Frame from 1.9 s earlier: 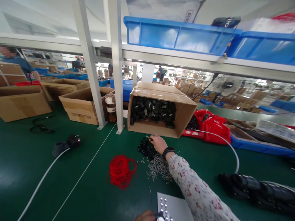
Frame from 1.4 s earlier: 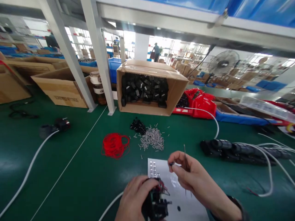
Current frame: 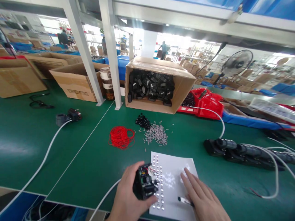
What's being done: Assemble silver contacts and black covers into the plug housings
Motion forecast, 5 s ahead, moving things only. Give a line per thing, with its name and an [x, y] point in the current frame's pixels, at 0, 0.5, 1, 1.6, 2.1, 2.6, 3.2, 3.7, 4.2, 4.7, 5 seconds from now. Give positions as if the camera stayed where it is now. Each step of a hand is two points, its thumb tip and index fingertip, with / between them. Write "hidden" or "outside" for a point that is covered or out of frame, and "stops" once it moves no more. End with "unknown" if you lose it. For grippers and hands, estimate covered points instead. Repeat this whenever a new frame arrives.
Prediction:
black plug housing with white cable: [146, 182] [145, 163] [145, 184] [137, 192] [137, 192] [139, 185] [160, 175] stops
black and metal tweezers: [186, 201] [177, 187] [205, 162] [126, 144] [186, 158] [181, 156] [213, 174] [170, 173] [177, 163] [166, 152] [158, 153]
white sheet of silver contacts: [173, 186] [166, 174] [174, 177] stops
red rubber ring: hidden hidden hidden hidden [170, 163] [178, 171] [168, 177] [155, 184] [161, 173] [158, 175] [160, 176]
left hand: [149, 196]/[142, 165] [153, 175]/[147, 156] [152, 206]/[150, 168] [143, 220]/[140, 176] [140, 217]/[138, 173] [147, 204]/[137, 168] [166, 193]/[158, 160] [169, 193]/[161, 164] [169, 199]/[160, 165] [168, 199]/[152, 158] [166, 196]/[152, 164]
right hand: [194, 197]/[180, 176] [187, 183]/[171, 168] [185, 155]/[180, 153] [129, 147]/[128, 148] [179, 161]/[182, 165] [181, 162]/[180, 161] [196, 172]/[203, 180] [166, 172]/[165, 176] [169, 162]/[173, 167] [161, 160]/[161, 162] [153, 158]/[159, 162]

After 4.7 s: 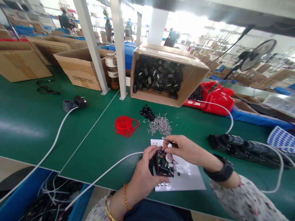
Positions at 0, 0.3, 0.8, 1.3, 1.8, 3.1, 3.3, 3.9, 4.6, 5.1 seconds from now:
black plug housing with white cable: [163, 163] [163, 164] [163, 164] [164, 164] [164, 164] [165, 163] [165, 163] [165, 164] [152, 165] [152, 166]
black and metal tweezers: [171, 143] [163, 144] [163, 143] [163, 143] [164, 144] [186, 173] [187, 175] [184, 176] [188, 159] [185, 155]
left hand: [171, 185]/[156, 147] [169, 182]/[156, 153] [168, 181]/[158, 152] [169, 183]/[157, 153] [168, 181]/[163, 152] [155, 167]/[161, 146] [157, 170]/[161, 145] [159, 174]/[161, 146] [158, 179]/[159, 153] [158, 180]/[158, 156]
right hand: [166, 150]/[166, 152] [158, 147]/[164, 151] [161, 147]/[165, 151] [160, 148]/[166, 152] [163, 147]/[168, 151] [173, 169]/[164, 156] [173, 172]/[164, 155] [170, 174]/[165, 157] [194, 152]/[181, 158] [175, 149]/[175, 152]

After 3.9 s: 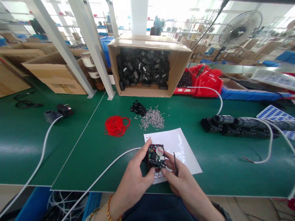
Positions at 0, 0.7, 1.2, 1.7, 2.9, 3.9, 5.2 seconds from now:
black plug housing with white cable: [156, 157] [143, 161] [144, 161] [144, 159] [139, 151] [142, 153] [142, 153]
black and metal tweezers: [176, 165] [180, 148] [177, 143] [175, 144] [171, 154] stops
left hand: [151, 168]/[151, 140] [150, 173]/[150, 147] [150, 174]/[150, 149] [149, 172]/[151, 150] [147, 165]/[137, 140] [150, 168]/[139, 142] [147, 164]/[134, 144]
right hand: [160, 166]/[158, 149] [184, 139]/[173, 147] [166, 139]/[167, 142] [165, 141]/[167, 144] [165, 151]/[164, 152] [160, 151]/[160, 153] [158, 151]/[160, 152]

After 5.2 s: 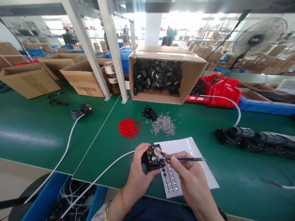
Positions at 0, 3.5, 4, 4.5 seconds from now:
black plug housing with white cable: [154, 157] hidden [160, 158] [174, 163]
black plastic cover: hidden hidden [194, 160] [183, 162]

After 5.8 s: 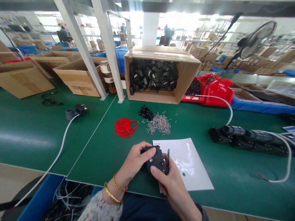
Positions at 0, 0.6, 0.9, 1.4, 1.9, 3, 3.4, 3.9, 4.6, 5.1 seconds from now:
black plug housing with white cable: [153, 158] [155, 157] [166, 164] [165, 150] [167, 152] stops
black and metal tweezers: [168, 162] [174, 167] [181, 177] [170, 168] [174, 127] [178, 134] [179, 139] [180, 143] [192, 136] [189, 154]
black plastic cover: [157, 160] [163, 155] hidden hidden hidden hidden hidden hidden hidden hidden
left hand: [155, 148]/[156, 152] [153, 160]/[153, 149] [106, 137]/[104, 135] [94, 105]/[123, 104] [145, 126]/[144, 122] [156, 147]/[156, 149] [156, 150]/[160, 153] [153, 158]/[158, 145] [151, 138]/[154, 139] [147, 135]/[150, 134]
right hand: [151, 164]/[155, 159] [165, 162]/[162, 159] [184, 171]/[169, 161] [181, 163]/[168, 155] [170, 131]/[174, 133] [172, 139]/[171, 139] [171, 142]/[170, 143] [173, 143]/[169, 144] [183, 137]/[181, 138] [180, 154]/[179, 153]

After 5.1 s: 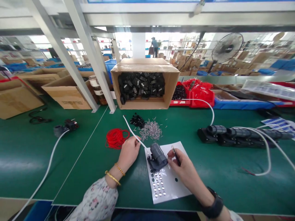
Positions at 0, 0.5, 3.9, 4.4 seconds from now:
black plug housing with white cable: [66, 128] [66, 128] [58, 130] [48, 167]
black and metal tweezers: [177, 158] [172, 166] hidden hidden
left hand: [138, 143]/[141, 142] [143, 139]/[143, 143] [65, 134]/[64, 134] [37, 158]/[60, 155]
right hand: [169, 159]/[169, 158] [176, 172]/[169, 168] unknown

